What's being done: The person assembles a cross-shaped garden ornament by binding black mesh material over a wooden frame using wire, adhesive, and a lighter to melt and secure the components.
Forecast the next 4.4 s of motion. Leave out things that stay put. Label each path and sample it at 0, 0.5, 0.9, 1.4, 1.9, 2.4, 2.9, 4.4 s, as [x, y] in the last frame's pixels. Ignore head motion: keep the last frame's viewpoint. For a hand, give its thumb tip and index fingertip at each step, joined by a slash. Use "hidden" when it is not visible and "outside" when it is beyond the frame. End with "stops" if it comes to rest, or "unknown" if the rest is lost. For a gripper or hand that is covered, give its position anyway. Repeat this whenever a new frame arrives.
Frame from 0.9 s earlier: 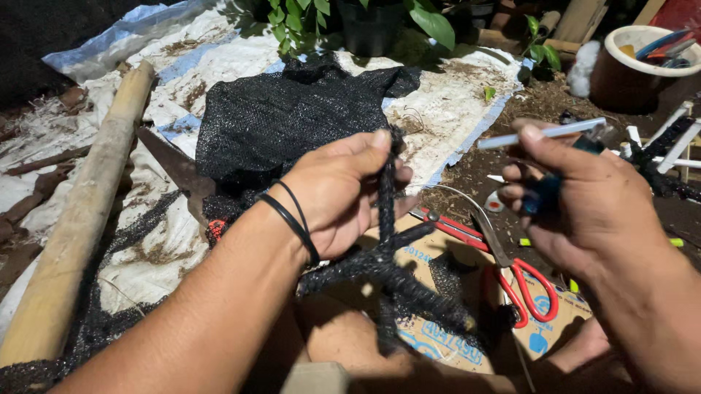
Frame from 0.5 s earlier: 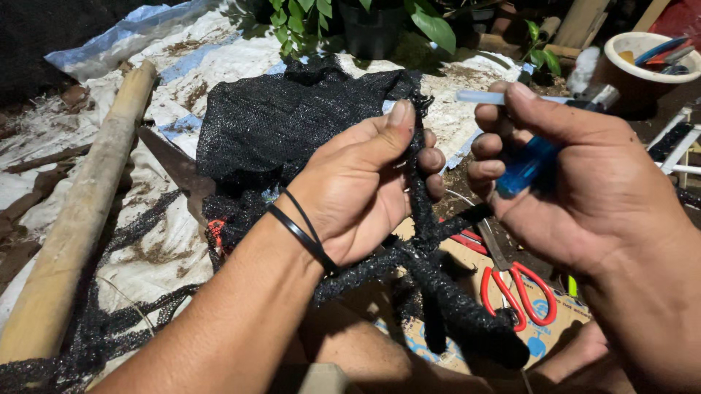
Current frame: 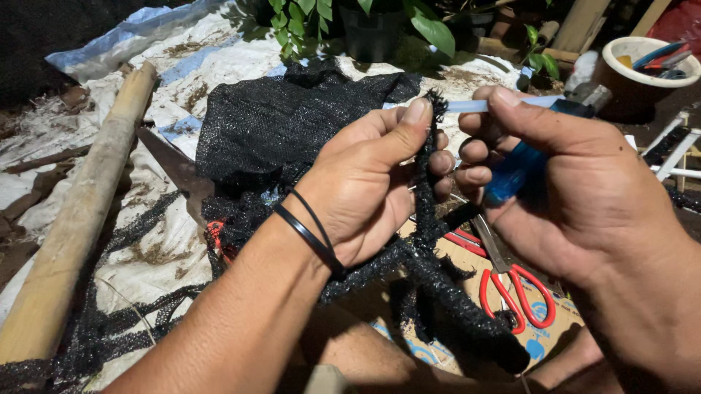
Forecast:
black mesh-wrapped wooden cross: [422, 247] [420, 247] [418, 247] [407, 220] [356, 226] [384, 191] [434, 172] [436, 194]
translucent glue stick: [504, 105] [491, 111] [519, 93] [626, 160] [653, 177] [481, 218] hidden [498, 241]
blue lighter: [528, 162] [526, 162] [548, 158] [654, 190] [681, 200] [508, 257] [536, 229] [479, 260]
left hand: [421, 100]/[437, 118] [415, 94]/[429, 112] [412, 98]/[428, 122] [361, 81]/[382, 114] [349, 85]/[353, 109] [351, 20]/[370, 54] outside/[407, 24] [385, 106]/[393, 132]
right hand: [506, 89]/[482, 112] [500, 99]/[479, 114] [535, 89]/[513, 97] [587, 155]/[597, 145] [629, 172]/[629, 160] [499, 193]/[480, 203] [469, 217]/[453, 228] [470, 256]/[482, 223]

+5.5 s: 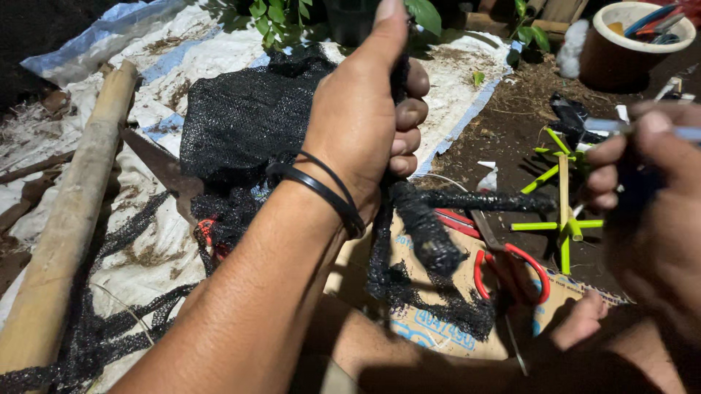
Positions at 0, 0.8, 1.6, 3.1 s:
black mesh-wrapped wooden cross: [400, 197] [410, 191] [409, 193] [398, 239]
translucent glue stick: [641, 129] [605, 8] [536, 18] [640, 41]
blue lighter: [635, 181] [651, 104] [593, 98] hidden
left hand: [393, 2]/[416, 89] outside/[441, 102] [430, 6]/[458, 102] [401, 55]/[398, 145]
right hand: [647, 128]/[636, 131] [681, 43]/[643, 63] outside/[558, 86] [683, 29]/[626, 51]

